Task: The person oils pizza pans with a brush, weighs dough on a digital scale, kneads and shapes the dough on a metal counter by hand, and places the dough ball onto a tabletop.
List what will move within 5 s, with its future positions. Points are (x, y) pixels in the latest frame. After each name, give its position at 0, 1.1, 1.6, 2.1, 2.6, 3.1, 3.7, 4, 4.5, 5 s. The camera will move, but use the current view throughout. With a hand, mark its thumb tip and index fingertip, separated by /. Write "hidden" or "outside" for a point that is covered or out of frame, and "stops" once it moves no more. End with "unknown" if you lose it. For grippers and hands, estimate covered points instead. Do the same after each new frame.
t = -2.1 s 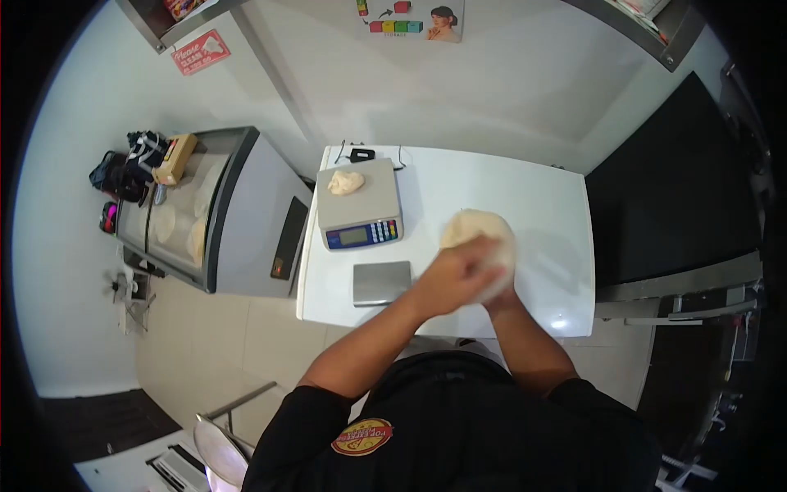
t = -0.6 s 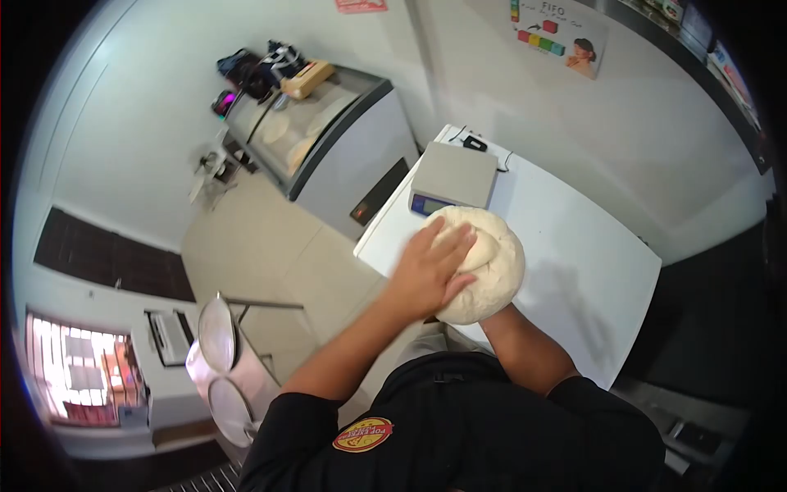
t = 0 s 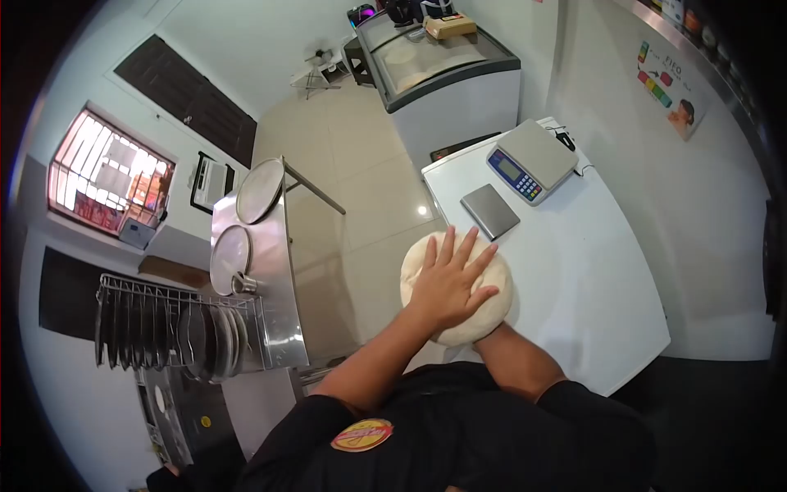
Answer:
large dough ball: (457, 288) (288, 480) (263, 457) (265, 448) (264, 455) (266, 455) (260, 449) stops
left hand: (498, 280)/(495, 237) outside/(241, 478) (261, 477)/(263, 464) (265, 456)/(250, 455) (278, 455)/(266, 448) (251, 451)/(255, 449) (248, 443)/(247, 442) (250, 452)/(247, 449) (260, 466)/(260, 460) (248, 450)/(249, 448)
right hand: (487, 236)/(461, 214) (274, 470)/(266, 470) (236, 433)/(246, 442) (243, 446)/(252, 439) (242, 454)/(251, 444) (244, 448)/(252, 445) (249, 444)/(245, 442) (250, 437)/(245, 433) (243, 454)/(242, 447) (254, 448)/(254, 447)

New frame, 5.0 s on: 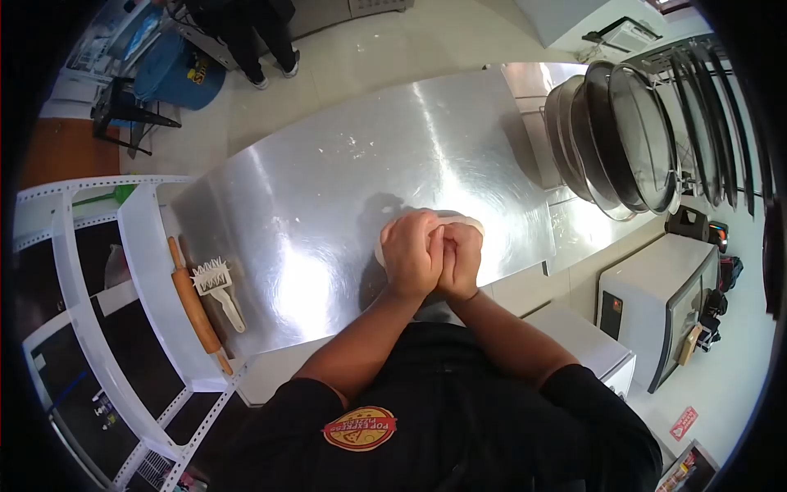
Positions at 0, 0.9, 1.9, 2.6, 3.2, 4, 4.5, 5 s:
large dough ball: (430, 244) (428, 208) (421, 199) (417, 190) (412, 260) (406, 213) (408, 218) (405, 230)
left hand: (435, 219)/(434, 214) (385, 181)/(385, 164) (423, 159)/(421, 153) (380, 176)/(367, 154) (407, 210)/(409, 210) (402, 157)/(404, 150) (395, 188)/(405, 172) (390, 199)/(401, 181)
right hand: (444, 233)/(441, 226) (477, 194)/(485, 174) (427, 168)/(428, 161) (453, 159)/(458, 140) (421, 212)/(419, 212) (425, 166)/(423, 160) (429, 166)/(423, 159) (440, 179)/(431, 174)

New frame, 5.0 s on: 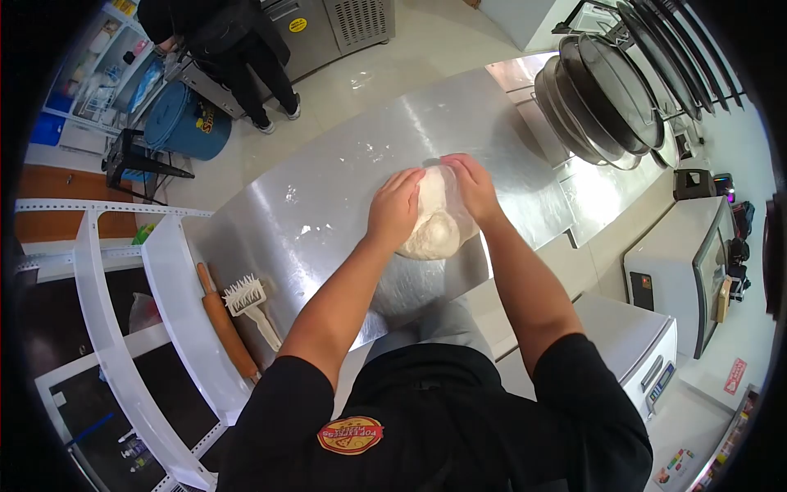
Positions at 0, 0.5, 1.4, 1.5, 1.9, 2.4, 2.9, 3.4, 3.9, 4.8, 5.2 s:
large dough ball: (434, 215) (431, 216) (413, 203) (411, 200) (413, 207) (402, 235) (390, 241) (398, 208) stops
left hand: (416, 186)/(423, 169) (383, 201)/(384, 188) (402, 166)/(407, 154) (394, 156)/(399, 143) (364, 172)/(365, 166) (347, 211)/(352, 200) (406, 225)/(407, 218) (380, 158)/(383, 149) (358, 204)/(357, 188) (395, 169)/(396, 164) (366, 174)/(372, 166)
right hand: (457, 163)/(448, 162) (449, 170)/(448, 170) (420, 173)/(424, 169) (417, 162)/(421, 157) (460, 181)/(468, 165) (402, 166)/(393, 174) (408, 233)/(407, 231) (404, 160)/(402, 156) (423, 186)/(435, 164) (412, 180)/(412, 175) (447, 173)/(452, 160)

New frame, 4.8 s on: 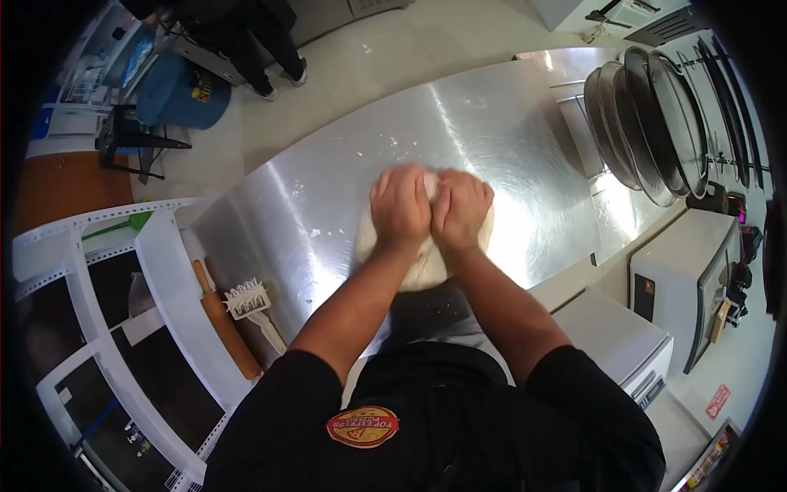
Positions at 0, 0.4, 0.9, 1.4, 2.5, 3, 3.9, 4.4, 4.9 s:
large dough ball: (425, 234) (424, 228) (418, 241) (417, 265) (430, 241) (424, 251) (442, 288) (441, 239) (439, 235)
left hand: (423, 180)/(424, 173) (386, 179)/(393, 168) (369, 262)/(367, 239) (421, 248)/(419, 250) (391, 204)/(396, 194) (381, 222)/(387, 207) (464, 280)/(461, 278) (416, 178)/(417, 179) (391, 214)/(385, 191)
right hand: (441, 194)/(442, 188) (484, 190)/(491, 176) (406, 254)/(408, 232) (425, 262)/(420, 251) (500, 222)/(518, 192) (494, 234)/(512, 207) (461, 281)/(464, 270) (458, 196)/(458, 179) (485, 203)/(491, 187)

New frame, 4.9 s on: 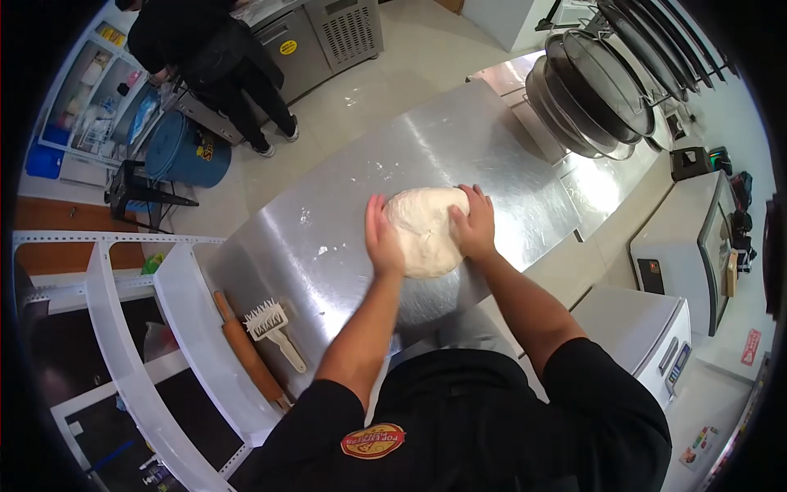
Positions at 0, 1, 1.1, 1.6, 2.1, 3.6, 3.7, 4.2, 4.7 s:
large dough ball: (425, 230) (421, 238) (422, 238) (419, 239) (423, 267) (436, 261) (432, 250) (432, 235) (439, 259)
left hand: (382, 216)/(376, 201) (405, 198)/(406, 189) (399, 194)/(399, 184) (382, 248)/(375, 235) (421, 253)/(421, 249) (437, 255)/(436, 248) (428, 233)/(426, 225) (386, 209)/(383, 197) (422, 220)/(426, 218)
right hand: (458, 195)/(462, 184) (421, 204)/(420, 197) (421, 199)/(421, 190) (413, 197)/(414, 184) (430, 262)/(432, 267) (445, 259)/(442, 252) (433, 238)/(431, 227) (475, 209)/(477, 190) (461, 200)/(446, 206)

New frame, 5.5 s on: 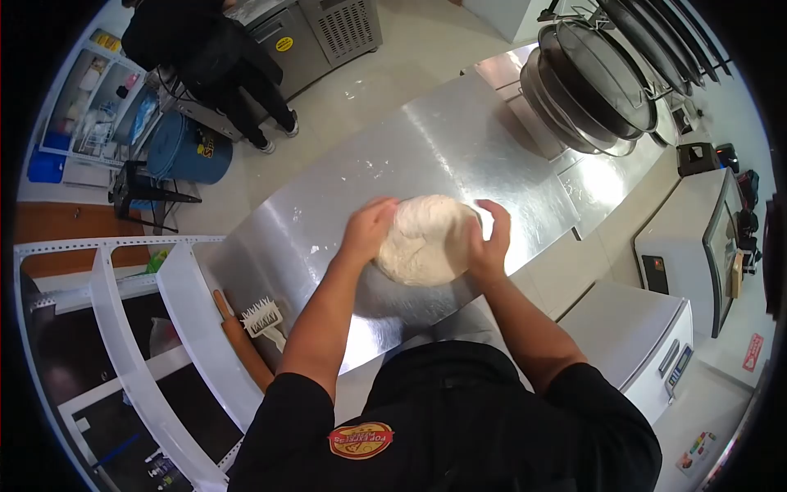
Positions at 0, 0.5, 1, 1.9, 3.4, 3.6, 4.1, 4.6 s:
large dough ball: (425, 240) (477, 259) (494, 277) (641, 436) (638, 443) (631, 436) (624, 433) (624, 433)
left hand: (390, 205)/(392, 197) (452, 257)/(458, 230) (488, 274)/(488, 254) (665, 437)/(660, 437) (666, 440)/(662, 441) (651, 428)/(656, 427) (651, 451)/(662, 448) (664, 417)/(676, 410)
right hand: (471, 217)/(476, 203) (532, 233)/(506, 220) (558, 263)/(517, 249) (642, 480)/(649, 464) (635, 473)/(642, 465) (636, 466)/(641, 458) (666, 438)/(677, 417) (653, 366)/(656, 351)

